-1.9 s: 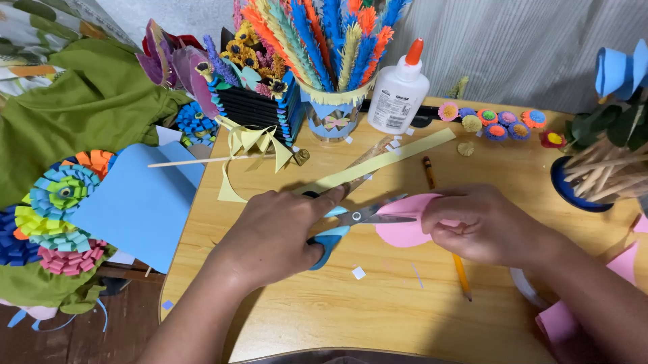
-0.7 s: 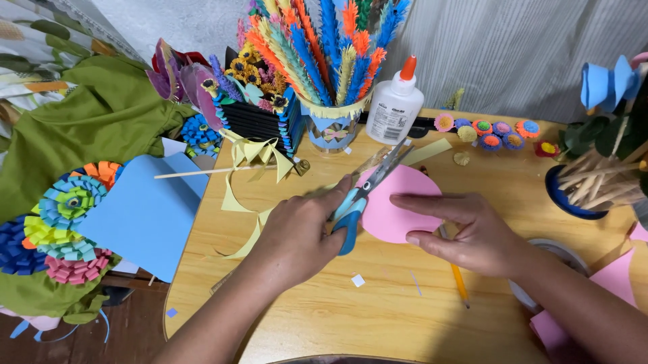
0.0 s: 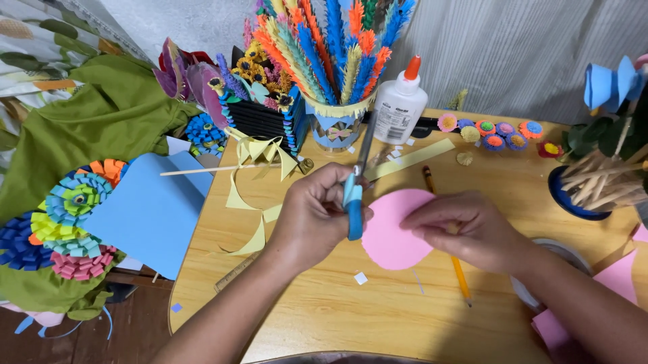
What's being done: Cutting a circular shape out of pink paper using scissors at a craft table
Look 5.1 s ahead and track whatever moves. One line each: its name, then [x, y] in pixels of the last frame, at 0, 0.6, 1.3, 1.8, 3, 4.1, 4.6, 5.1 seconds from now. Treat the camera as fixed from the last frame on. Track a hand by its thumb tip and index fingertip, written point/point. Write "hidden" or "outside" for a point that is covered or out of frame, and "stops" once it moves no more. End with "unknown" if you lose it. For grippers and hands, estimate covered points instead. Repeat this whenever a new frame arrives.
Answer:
blue-handled scissors: [357, 177] [356, 177] [361, 201] [364, 202] [362, 193] [354, 186] [363, 202] [364, 203]
pink paper circle: [401, 229] [431, 185] [433, 183] [431, 185] [427, 183] [435, 178] [427, 189] [429, 190]
left hand: [377, 215]/[370, 187] [350, 218]/[344, 194] [337, 236]/[352, 195] [341, 236]/[356, 192] [341, 227]/[353, 184] [328, 225]/[342, 173] [337, 234]/[353, 181] [340, 237]/[355, 183]
right hand: [423, 235]/[412, 227] [437, 196]/[433, 175] [431, 197]/[433, 173] [431, 201]/[432, 176] [437, 206]/[434, 173] [439, 198]/[441, 172] [429, 206]/[426, 183] [435, 208]/[428, 186]

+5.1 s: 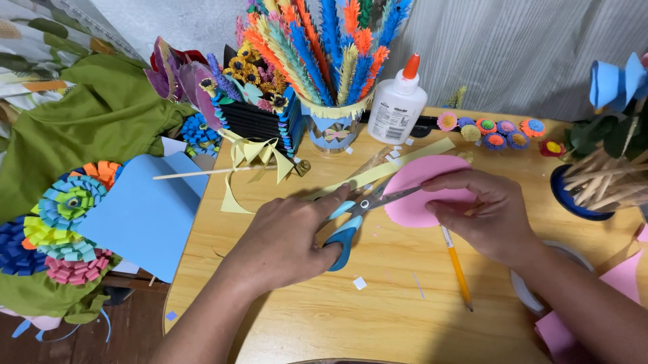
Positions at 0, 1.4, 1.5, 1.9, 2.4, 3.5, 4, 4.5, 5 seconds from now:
blue-handled scissors: [361, 206] [356, 185] [355, 179] [356, 177] [352, 195] [358, 209] [357, 183] [357, 178] [352, 195]
pink paper circle: [428, 191] [414, 184] [407, 185] [399, 185] [430, 184] [425, 198] [408, 189] [399, 187] [426, 187]
left hand: [336, 242]/[351, 184] [334, 227]/[345, 164] [337, 220]/[340, 160] [342, 219]/[344, 164] [326, 232]/[342, 174] [328, 239]/[346, 185] [337, 224]/[341, 165] [338, 223]/[343, 170] [324, 232]/[341, 176]
right hand: [434, 210]/[428, 187] [426, 218]/[420, 179] [419, 234]/[412, 183] [408, 254]/[400, 184] [431, 202]/[431, 174] [432, 214]/[421, 194] [421, 232]/[414, 186] [410, 249]/[400, 190] [429, 206]/[428, 183]

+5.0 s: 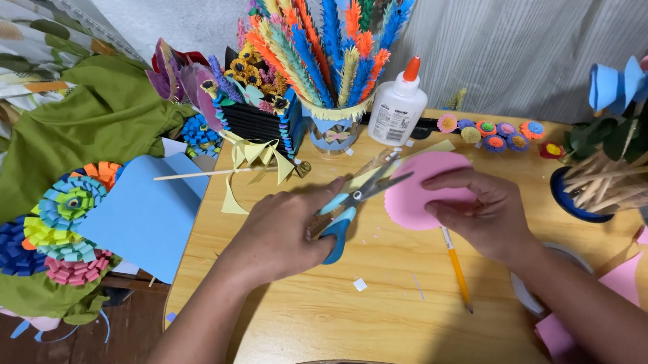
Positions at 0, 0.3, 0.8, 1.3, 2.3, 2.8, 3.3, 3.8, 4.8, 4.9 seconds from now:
blue-handled scissors: [354, 198] [359, 206] [359, 215] [360, 192] [365, 206] [366, 210] [367, 214] [367, 215] [363, 185] [364, 185]
pink paper circle: [428, 190] [423, 200] [425, 204] [415, 193] [428, 198] [429, 201] [431, 202] [432, 203] [402, 195] [403, 195]
left hand: [327, 235]/[344, 179] [331, 240]/[349, 188] [326, 244]/[347, 194] [339, 231]/[347, 177] [338, 239]/[353, 183] [343, 241]/[358, 184] [345, 246]/[360, 186] [349, 246]/[360, 187] [358, 225]/[353, 169] [353, 222]/[356, 175]
right hand: [431, 210]/[430, 186] [429, 219]/[420, 195] [435, 217]/[422, 200] [431, 225]/[421, 189] [431, 214]/[423, 194] [437, 214]/[425, 198] [435, 215]/[422, 210] [438, 213]/[426, 205] [414, 254]/[400, 189] [413, 251]/[402, 188]

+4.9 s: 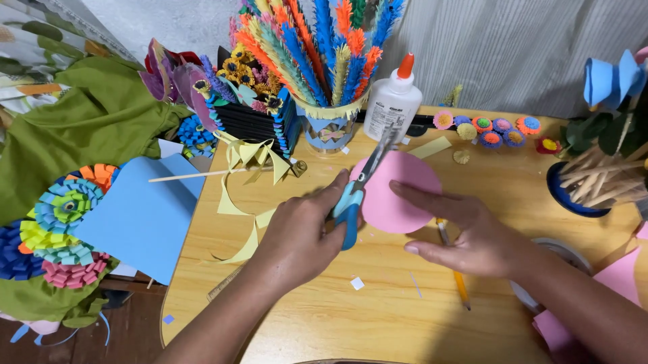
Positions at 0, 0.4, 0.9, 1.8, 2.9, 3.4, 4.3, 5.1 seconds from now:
blue-handled scissors: [358, 183] [351, 196] [357, 210] [360, 216] [360, 201] [358, 191] [355, 184] [348, 176]
pink paper circle: [398, 192] [428, 188] [422, 202] [424, 208] [421, 204] [401, 204] [405, 234] [415, 202]
left hand: [348, 220]/[350, 173] [327, 236]/[345, 177] [334, 241]/[353, 186] [338, 244]/[352, 186] [332, 238]/[348, 180] [337, 232]/[344, 171] [378, 223]/[364, 198] [364, 215]/[363, 188]
right hand: [409, 248]/[397, 185] [435, 204]/[427, 185] [428, 213]/[415, 204] [430, 217]/[415, 217] [432, 220]/[421, 210] [423, 253]/[397, 203] [415, 244]/[400, 237] [428, 216]/[423, 200]

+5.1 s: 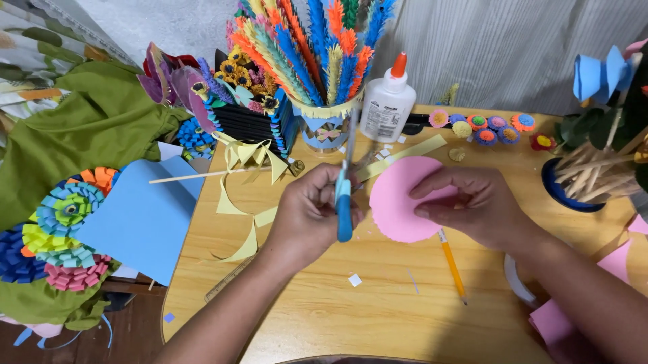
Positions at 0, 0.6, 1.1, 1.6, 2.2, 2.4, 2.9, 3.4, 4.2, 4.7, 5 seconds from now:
blue-handled scissors: [345, 174] [335, 177] [359, 198] [361, 201] [361, 204] [361, 204] [362, 198] [346, 174] [352, 197] [357, 205] [357, 206]
pink paper circle: [411, 198] [431, 175] [434, 173] [429, 181] [429, 183] [429, 183] [430, 180] [393, 180] [427, 179] [422, 188] [422, 188]
left hand: [361, 212]/[360, 185] [356, 209]/[337, 187] [343, 237]/[361, 194] [352, 233]/[363, 189] [348, 235]/[362, 191] [347, 235]/[361, 187] [338, 233]/[360, 176] [345, 211]/[338, 158] [327, 235]/[349, 175] [340, 234]/[357, 184] [340, 234]/[355, 184]
right hand: [425, 212]/[419, 196] [436, 188]/[435, 167] [439, 188]/[438, 167] [438, 193]/[432, 175] [439, 195]/[433, 176] [439, 195]/[433, 176] [440, 195]/[434, 173] [413, 265]/[395, 182] [435, 194]/[427, 176] [434, 201]/[423, 185] [437, 201]/[423, 186]

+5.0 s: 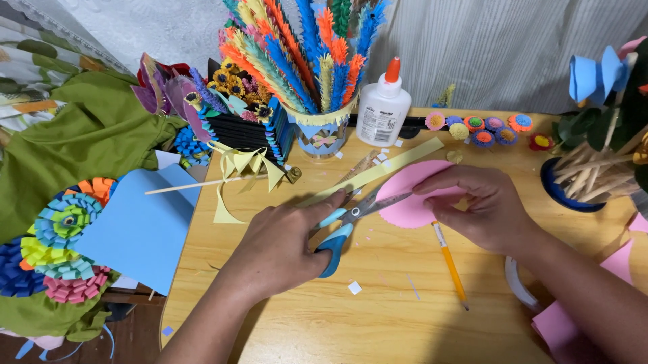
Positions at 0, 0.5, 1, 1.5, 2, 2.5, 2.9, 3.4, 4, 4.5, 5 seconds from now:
blue-handled scissors: [352, 214] [352, 217] [343, 191] [340, 186] [347, 209] [351, 216] [351, 219] [350, 221] [351, 222] [349, 213] [345, 188]
pink paper circle: [418, 194] [419, 196] [397, 191] [391, 193] [418, 192] [416, 202] [416, 204] [416, 205] [416, 206] [417, 200] [379, 196]
left hand: [336, 244]/[350, 192] [331, 247]/[353, 195] [327, 231]/[337, 172] [329, 226]/[335, 175] [326, 244]/[345, 188] [334, 246]/[352, 194] [333, 248]/[351, 193] [328, 251]/[347, 193] [330, 251]/[347, 193] [322, 245]/[344, 188] [342, 226]/[331, 168]
right hand: [434, 207]/[419, 192] [433, 206]/[419, 194] [419, 230]/[405, 187] [410, 242]/[398, 189] [432, 206]/[416, 187] [430, 208]/[414, 196] [433, 209]/[415, 200] [431, 209]/[414, 203] [433, 211]/[416, 204] [431, 210]/[417, 200] [408, 274]/[376, 198]

